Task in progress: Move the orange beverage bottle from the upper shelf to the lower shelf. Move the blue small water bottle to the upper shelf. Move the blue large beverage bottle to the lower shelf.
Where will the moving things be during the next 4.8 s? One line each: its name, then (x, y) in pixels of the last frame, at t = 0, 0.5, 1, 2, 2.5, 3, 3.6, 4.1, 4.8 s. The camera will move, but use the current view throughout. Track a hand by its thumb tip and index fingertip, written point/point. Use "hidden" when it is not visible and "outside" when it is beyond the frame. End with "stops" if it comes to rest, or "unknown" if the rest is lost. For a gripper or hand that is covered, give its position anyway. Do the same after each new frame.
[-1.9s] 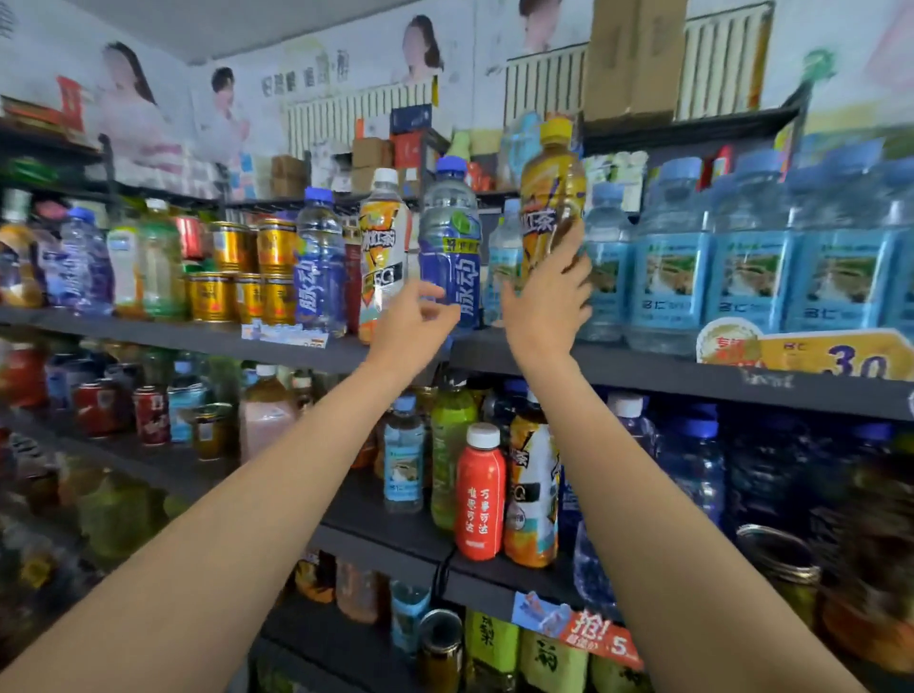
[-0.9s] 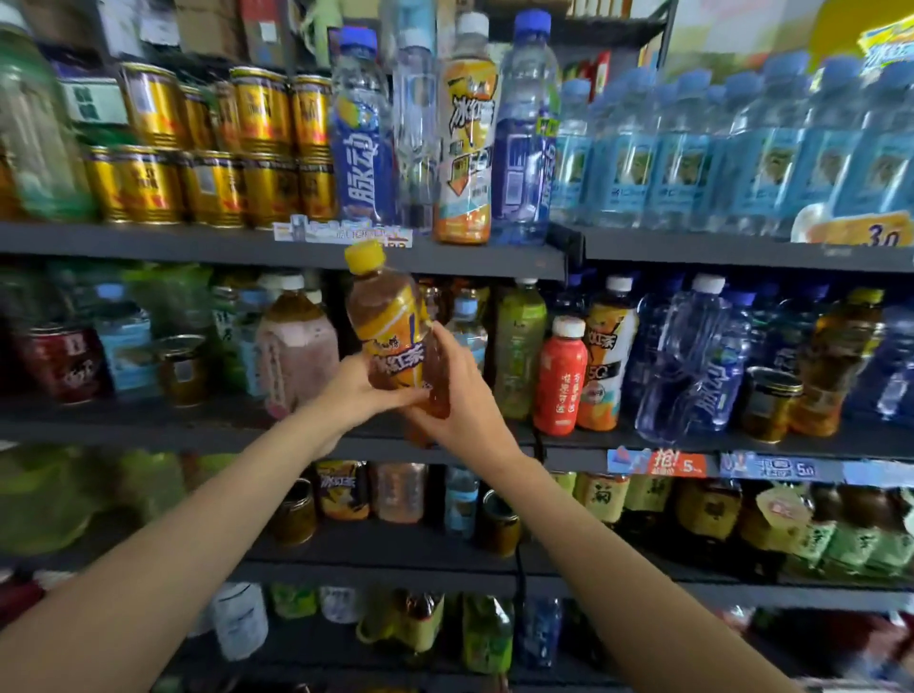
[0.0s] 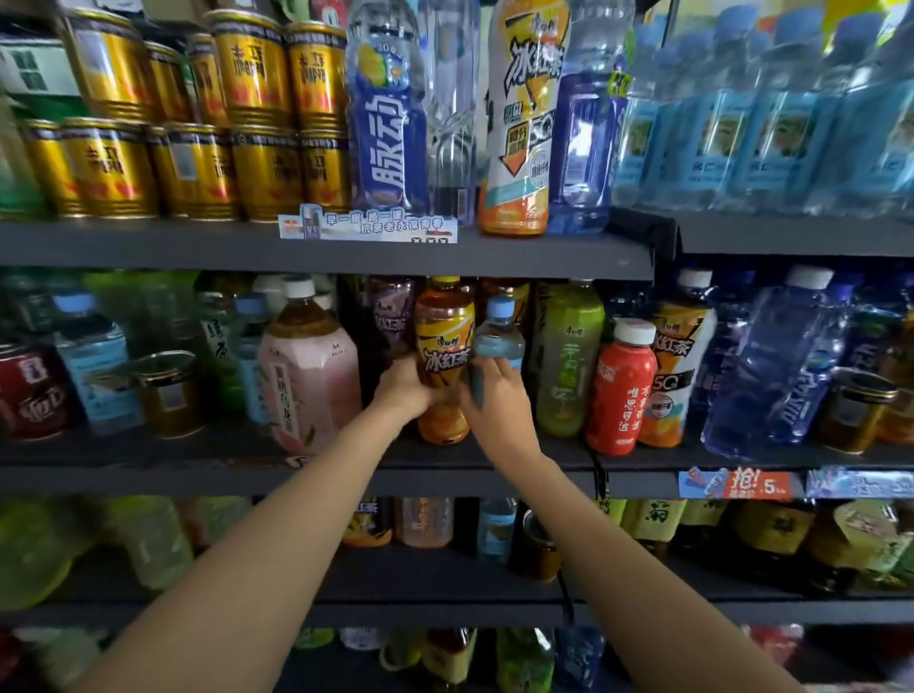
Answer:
small light-blue water bottle: (498, 354) (497, 362) (618, 339) (796, 109) (775, 121) stops
large blue Mizone bottle: (588, 114) (588, 114) (588, 114) (588, 114) (588, 114) (587, 95) outside outside outside
left hand: (463, 387)/(437, 361) (461, 373)/(423, 353) (562, 330)/(575, 300) (837, 114)/(775, 65) (659, 117)/(648, 81) (560, 145)/(561, 99) (782, 26)/outside outside outside
right hand: (458, 378)/(471, 357) (472, 375)/(518, 360) (557, 360)/(636, 338) (822, 175)/(851, 119) (679, 137)/(689, 115) (547, 127)/(615, 127) (713, 48)/(754, 69) outside outside

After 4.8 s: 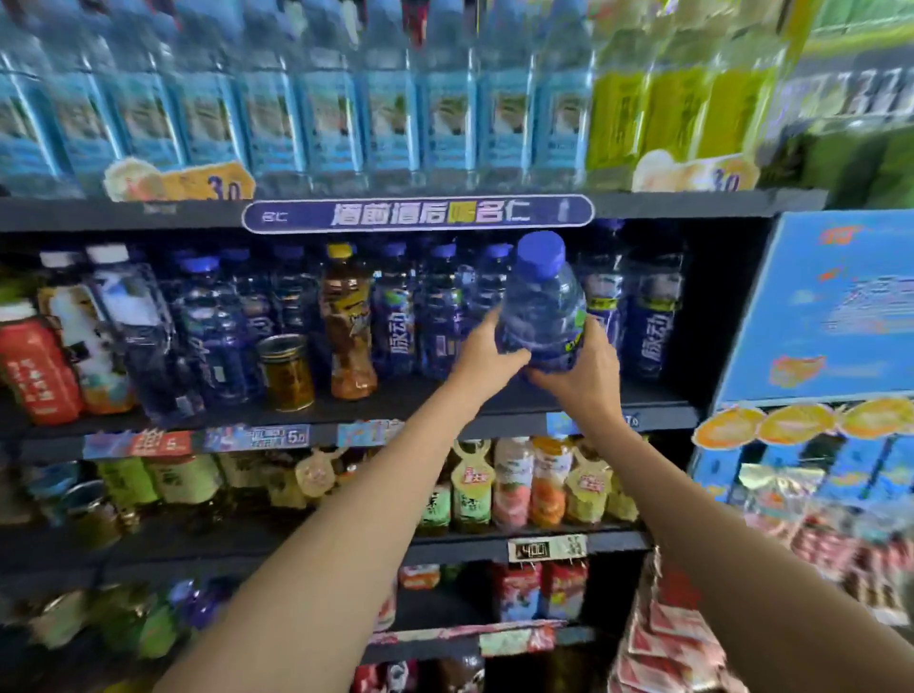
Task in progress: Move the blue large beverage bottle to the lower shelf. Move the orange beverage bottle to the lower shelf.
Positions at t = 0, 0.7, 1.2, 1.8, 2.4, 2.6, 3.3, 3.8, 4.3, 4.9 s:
yellow-capped iced tea bottle: (347, 321) (347, 321) (347, 321) (346, 312) (368, 308) (319, 319) outside outside outside outside
left hand: (526, 348)/(513, 307) (549, 325)/(507, 313) (524, 348)/(510, 329) (298, 369)/(285, 345) (264, 348)/(254, 308) (264, 350)/(262, 315) outside outside outside outside
right hand: (519, 366)/(561, 323) (537, 353)/(577, 329) (542, 351)/(578, 336) (315, 357)/(355, 326) (322, 339)/(384, 330) (279, 346)/(335, 330) outside outside outside outside

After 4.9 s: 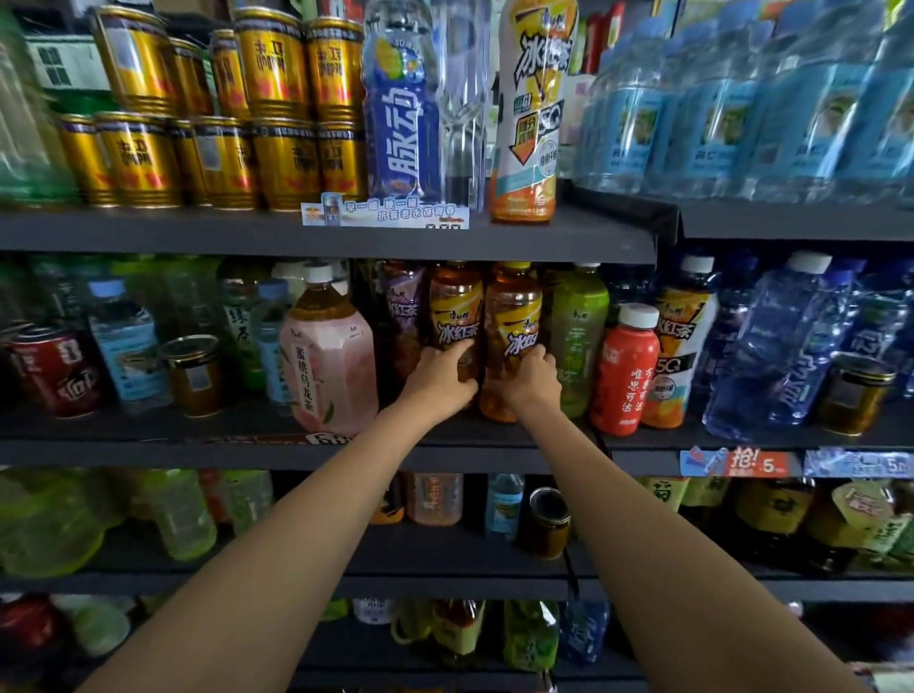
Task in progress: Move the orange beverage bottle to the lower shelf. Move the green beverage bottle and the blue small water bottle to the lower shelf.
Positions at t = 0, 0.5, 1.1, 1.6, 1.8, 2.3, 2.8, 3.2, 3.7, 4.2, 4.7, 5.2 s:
lime-green tea bottle: (577, 340) (573, 340) (558, 348) (287, 386) (60, 439) outside outside (75, 350) (149, 331) (138, 316) (129, 312) (129, 312)
small light-blue water bottle: (129, 347) (129, 347) (129, 347) (129, 347) (129, 347) (129, 347) (135, 345) (121, 338) (146, 358) (154, 366) (117, 360) (203, 34)
left hand: (472, 377)/(470, 330) (518, 356)/(523, 322) (535, 386)/(519, 329) (303, 441)/(326, 385) (78, 473)/(112, 445) outside outside/(9, 361) (81, 387)/(98, 359) (149, 346)/(143, 337) (130, 392)/(162, 353) (71, 356)/(97, 340) (260, 196)/(226, 82)
right hand: (487, 376)/(531, 352) (573, 319)/(600, 290) (531, 340)/(583, 300) (215, 341)/(317, 280) outside/(134, 320) (36, 379)/(95, 362) (94, 339)/(158, 316) (75, 329)/(156, 298) (114, 355)/(168, 322) (121, 364)/(177, 332) (79, 362)/(147, 321) (155, 5)/(296, 9)

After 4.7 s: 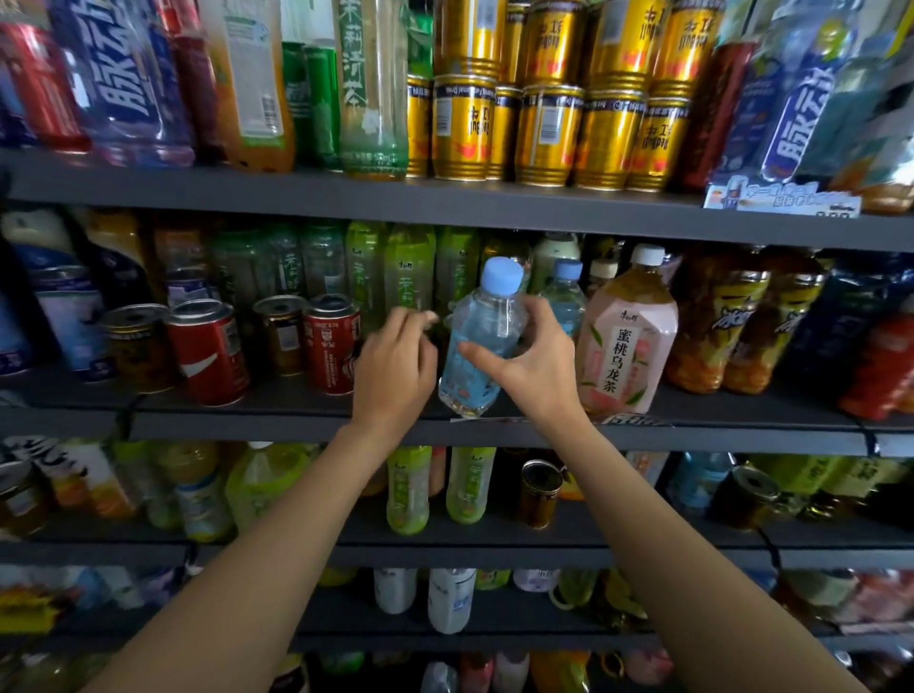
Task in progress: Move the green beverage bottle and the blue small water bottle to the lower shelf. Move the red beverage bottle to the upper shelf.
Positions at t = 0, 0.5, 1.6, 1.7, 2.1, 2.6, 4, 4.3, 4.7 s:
small light-blue water bottle: (481, 339) outside outside outside outside hidden hidden hidden hidden
red bottle with white cap: (883, 364) (883, 364) (883, 364) (883, 364) (893, 362) (716, 399) outside outside outside
left hand: (427, 334)/(430, 317) (905, 186)/(858, 64) outside outside (890, 389)/(868, 331) (773, 437)/(678, 384) outside outside outside
right hand: (460, 340)/(504, 299) outside outside outside (903, 326)/outside (752, 346)/(761, 305) outside outside outside

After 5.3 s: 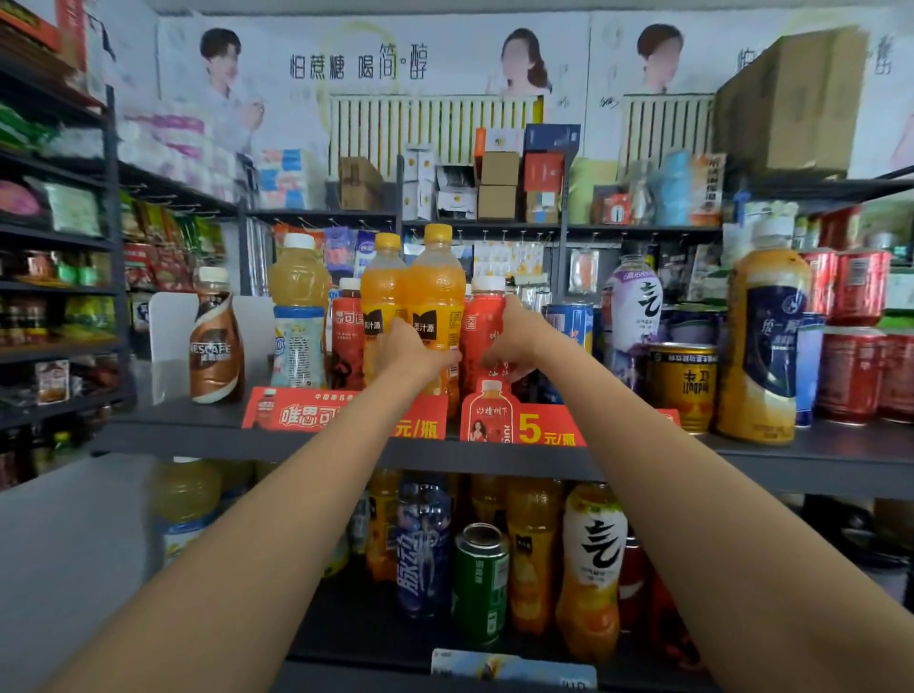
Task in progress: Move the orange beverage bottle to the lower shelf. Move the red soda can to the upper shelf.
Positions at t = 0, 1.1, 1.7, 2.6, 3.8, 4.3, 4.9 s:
red bottle with white cap: (486, 340) hidden (446, 336) stops
orange juice bottle: (436, 314) (303, 371) (346, 543) (369, 531) stops
red soda can: (281, 554) (281, 554) (281, 554) (281, 554) (275, 512) (565, 330) outside
left hand: (461, 349)/(406, 329) (308, 444)/(297, 361) (353, 582)/(350, 533) (337, 554)/(334, 515) (244, 558)/(224, 501) (579, 380)/(530, 334) (911, 401)/(902, 354)
right hand: (480, 363)/(498, 308) (224, 360)/(330, 305) (335, 546)/(373, 526) (395, 518)/(448, 484) (211, 548)/(257, 487) (546, 374)/(576, 312) (901, 366)/outside

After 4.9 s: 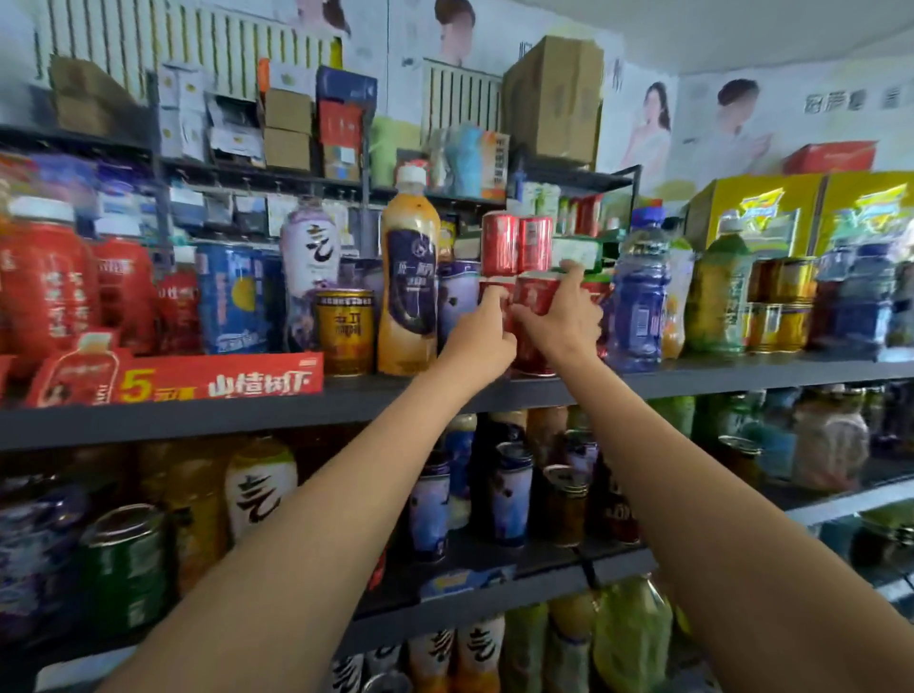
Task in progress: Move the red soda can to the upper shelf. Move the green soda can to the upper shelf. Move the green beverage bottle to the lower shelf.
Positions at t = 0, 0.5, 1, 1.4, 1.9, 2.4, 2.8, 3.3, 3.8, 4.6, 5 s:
green soda can: (126, 572) (126, 572) (126, 572) (126, 572) (117, 569) (326, 459) (706, 344) (727, 323) (731, 324) (755, 320) (806, 328)
dark-green jasmine tea bottle: (721, 286) (721, 286) (721, 286) (721, 286) (721, 286) (721, 286) (721, 286) (721, 286) (719, 289) (793, 282) (881, 304)
left hand: (504, 331)/(506, 294) (524, 347)/(526, 334) (447, 345)/(453, 324) (63, 583)/(69, 537) (101, 638)/(70, 538) (351, 504)/(313, 442) (678, 386)/(639, 340) (753, 330)/(697, 315) (743, 329)/(693, 319) (739, 331)/(718, 298) (898, 332)/(861, 312)
right hand: (509, 304)/(566, 262) (529, 342)/(562, 310) (474, 334)/(480, 341) (135, 574)/(154, 538) (67, 590)/(129, 528) (270, 464)/(354, 402) (689, 359)/(752, 304) (793, 312)/(790, 309) (716, 316)/(728, 310) (799, 309)/(805, 294) (879, 334)/(880, 322)

